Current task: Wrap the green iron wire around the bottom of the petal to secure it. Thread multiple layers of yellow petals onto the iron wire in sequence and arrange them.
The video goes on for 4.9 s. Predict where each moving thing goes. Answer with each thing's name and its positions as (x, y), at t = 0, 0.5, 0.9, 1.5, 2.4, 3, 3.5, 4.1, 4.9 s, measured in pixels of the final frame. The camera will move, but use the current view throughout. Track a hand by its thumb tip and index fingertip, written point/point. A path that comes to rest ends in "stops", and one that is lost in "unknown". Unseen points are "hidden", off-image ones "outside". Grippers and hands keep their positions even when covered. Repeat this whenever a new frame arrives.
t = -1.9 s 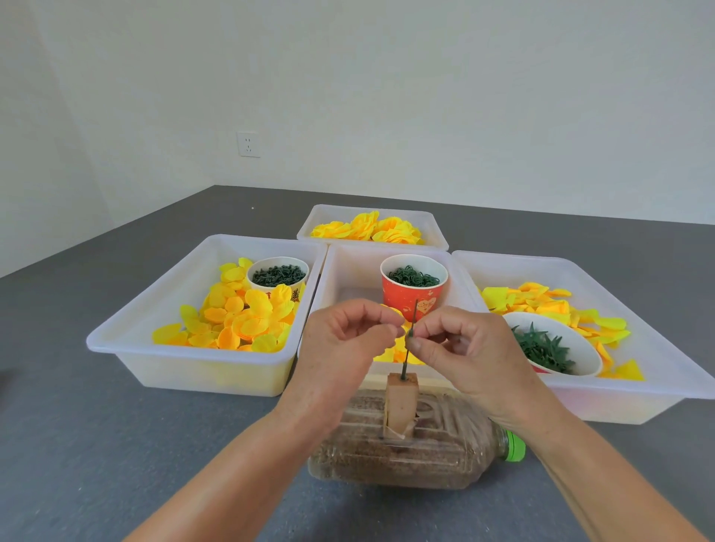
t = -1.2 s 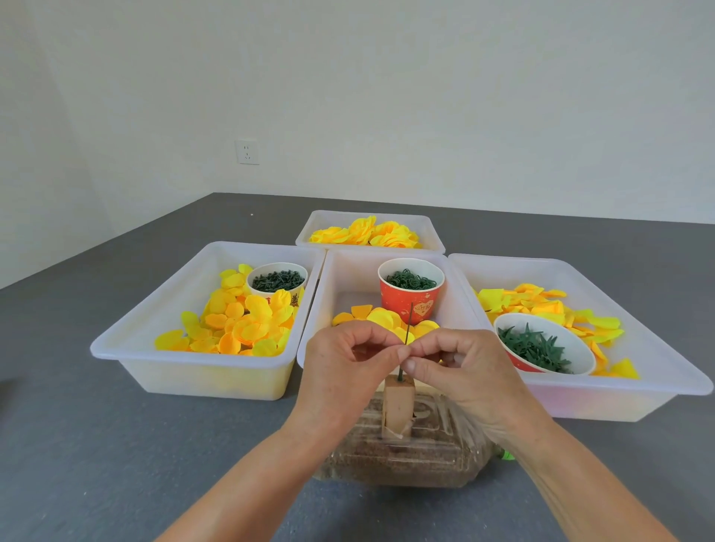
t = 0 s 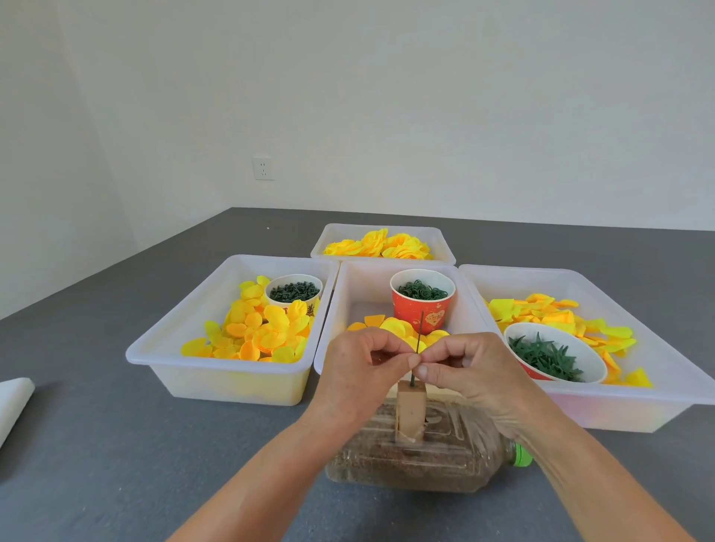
small yellow fabric petal layer: hidden hidden hidden hidden (341, 256) (395, 248) (409, 249) (423, 285) (424, 300)
left hand: (418, 357)/(420, 361) (404, 345)/(403, 347) (291, 312)/(288, 307) (273, 314)/(273, 313) (340, 256)/(350, 241) (390, 247)/(369, 218) (395, 253)/(395, 246) (413, 264)/(412, 264) (418, 289)/(414, 277)
right hand: (410, 375)/(412, 367) (415, 374)/(415, 368) (428, 347)/(417, 356) (423, 335)/(415, 344) (406, 241)/(403, 254) (405, 250)/(410, 228) (413, 255)/(412, 241) (431, 283)/(429, 258) (420, 294)/(423, 286)

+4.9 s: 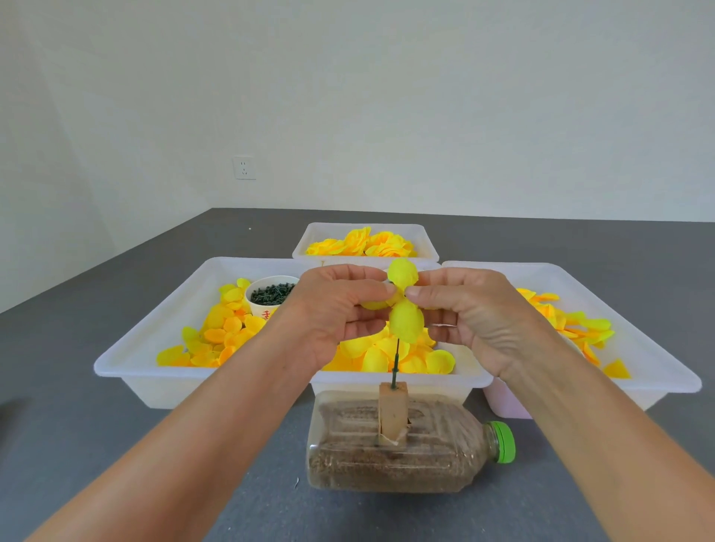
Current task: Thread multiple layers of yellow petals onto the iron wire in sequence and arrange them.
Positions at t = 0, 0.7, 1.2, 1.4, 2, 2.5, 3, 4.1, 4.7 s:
small yellow fabric petal layer: (403, 302) (401, 308) (401, 320) (402, 320) (401, 320) (403, 323) (400, 329) (398, 367) (396, 367)
left hand: (397, 290)/(393, 278) (401, 305)/(396, 297) (399, 314)/(398, 306) (402, 318)/(402, 306) (401, 320)/(407, 306) (404, 316)/(404, 305) (396, 320)/(404, 309) (395, 364)/(392, 341) (393, 362)/(392, 343)
right hand: (399, 296)/(402, 287) (396, 302)/(394, 293) (396, 313)/(395, 304) (402, 315)/(395, 305) (395, 310)/(393, 301) (398, 315)/(391, 303) (396, 321)/(387, 308) (395, 364)/(386, 347) (395, 366)/(391, 348)

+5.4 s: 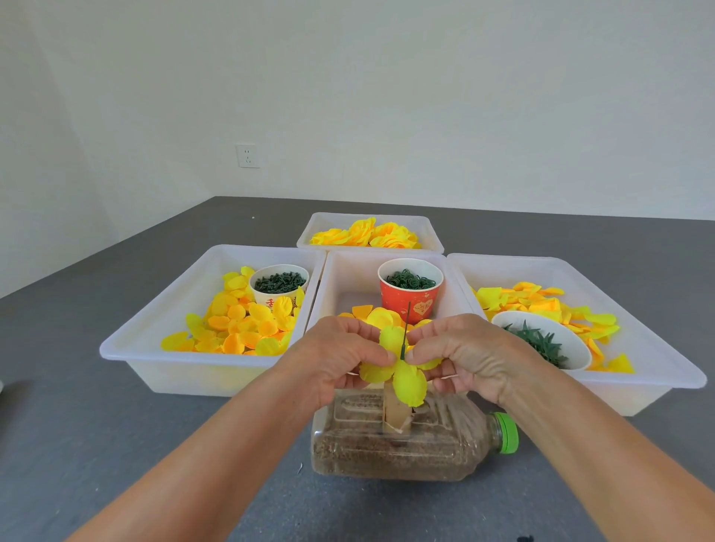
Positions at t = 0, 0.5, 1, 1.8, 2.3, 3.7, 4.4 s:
small yellow fabric petal layer: (402, 367) (399, 369) (401, 377) stops
left hand: (396, 360)/(389, 339) (394, 357)/(388, 338) (408, 362)/(400, 352) (404, 368)/(405, 359) (378, 324)/(395, 319) (382, 319)/(391, 312) (391, 278)/(400, 271)
right hand: (400, 363)/(398, 345) (403, 359)/(401, 338) (398, 363)/(407, 354) (414, 273)/(415, 276) (410, 282)/(411, 279) (414, 268)/(409, 260) (442, 276)/(430, 265)

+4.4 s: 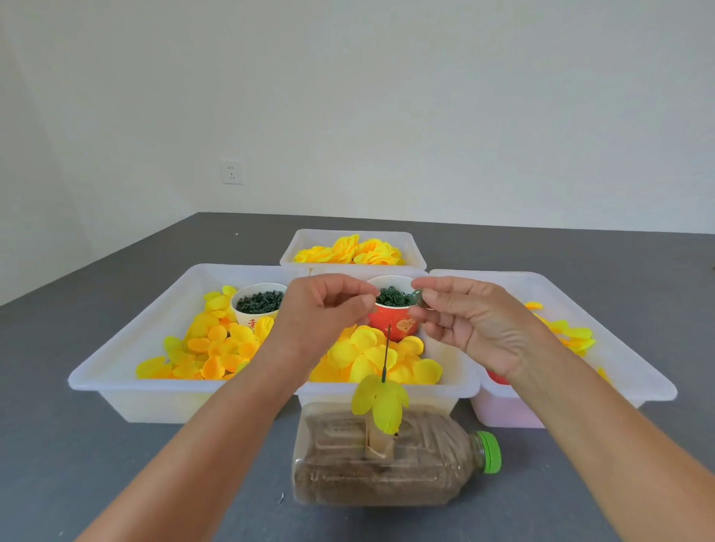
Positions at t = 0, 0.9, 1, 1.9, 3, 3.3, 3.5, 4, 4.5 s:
green plastic flower cap: (418, 296) (407, 349) (407, 346) (405, 316) (388, 333) (387, 333) (386, 333) (387, 341) (385, 364)
left hand: (371, 300)/(380, 293) (410, 352)/(408, 351) (416, 367)/(403, 368) (404, 327)/(403, 322) (393, 342)/(401, 318) (388, 341)/(394, 322) (388, 344)/(389, 328) (388, 347)/(391, 334) (379, 361)/(386, 360)
right hand: (421, 298)/(410, 287) (416, 360)/(398, 345) (413, 376)/(397, 361) (395, 334)/(398, 309) (379, 346)/(386, 327) (376, 345)/(381, 327) (375, 348)/(380, 329) (378, 355)/(382, 337) (381, 378)/(377, 361)

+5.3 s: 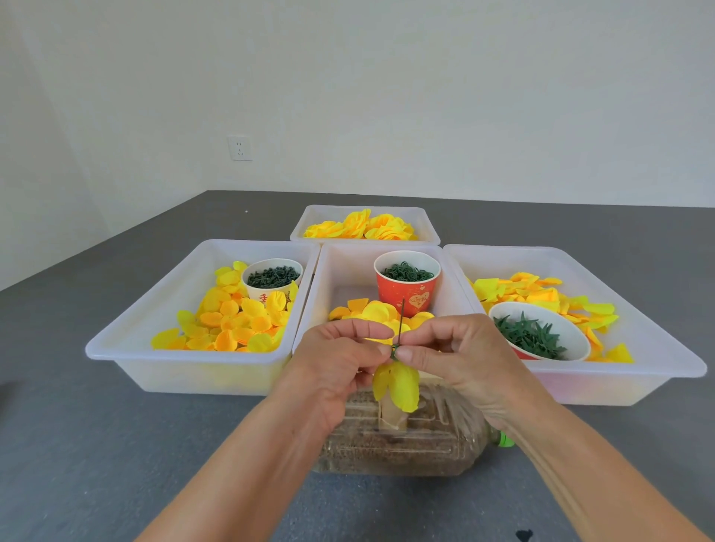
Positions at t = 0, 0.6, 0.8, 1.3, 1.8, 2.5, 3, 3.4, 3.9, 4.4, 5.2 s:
large yellow fabric petal layer: hidden hidden hidden hidden hidden hidden hidden hidden hidden (415, 285) (383, 309)
left hand: (390, 352)/(391, 337) (387, 348)/(396, 342) (401, 350)/(403, 348) (398, 355)/(398, 359) (408, 355)/(401, 352) (378, 366)/(382, 351) (390, 353)/(395, 338) (408, 360)/(400, 352) (394, 367)/(396, 353) (388, 335)/(388, 336) (370, 310)/(356, 306)
right hand: (391, 357)/(392, 346) (401, 358)/(399, 355) (395, 355)/(399, 353) (393, 362)/(395, 358) (412, 337)/(418, 326) (413, 402)/(398, 376) (409, 373)/(408, 366) (413, 324)/(409, 326) (391, 337)/(379, 328) (410, 317)/(408, 307) (404, 278)/(390, 309)

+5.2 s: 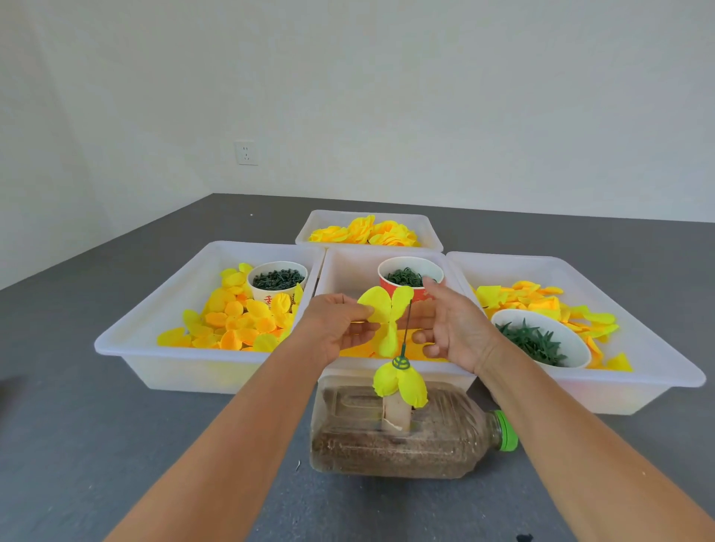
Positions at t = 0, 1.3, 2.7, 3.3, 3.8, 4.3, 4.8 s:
large yellow fabric petal layer: (388, 313) (402, 314) (408, 292) (408, 301) (408, 310) (408, 314) (404, 322)
left hand: (375, 314)/(361, 309) (383, 288)/(379, 303) (391, 297)/(397, 276) (391, 296)/(393, 273) (392, 309)/(399, 278) (401, 306)/(408, 282) (393, 313)/(401, 298)
right hand: (409, 283)/(395, 312) (398, 303)/(400, 304) (410, 298)/(409, 268) (430, 282)/(420, 263) (409, 297)/(417, 270) (408, 300)/(407, 278) (404, 313)/(396, 292)

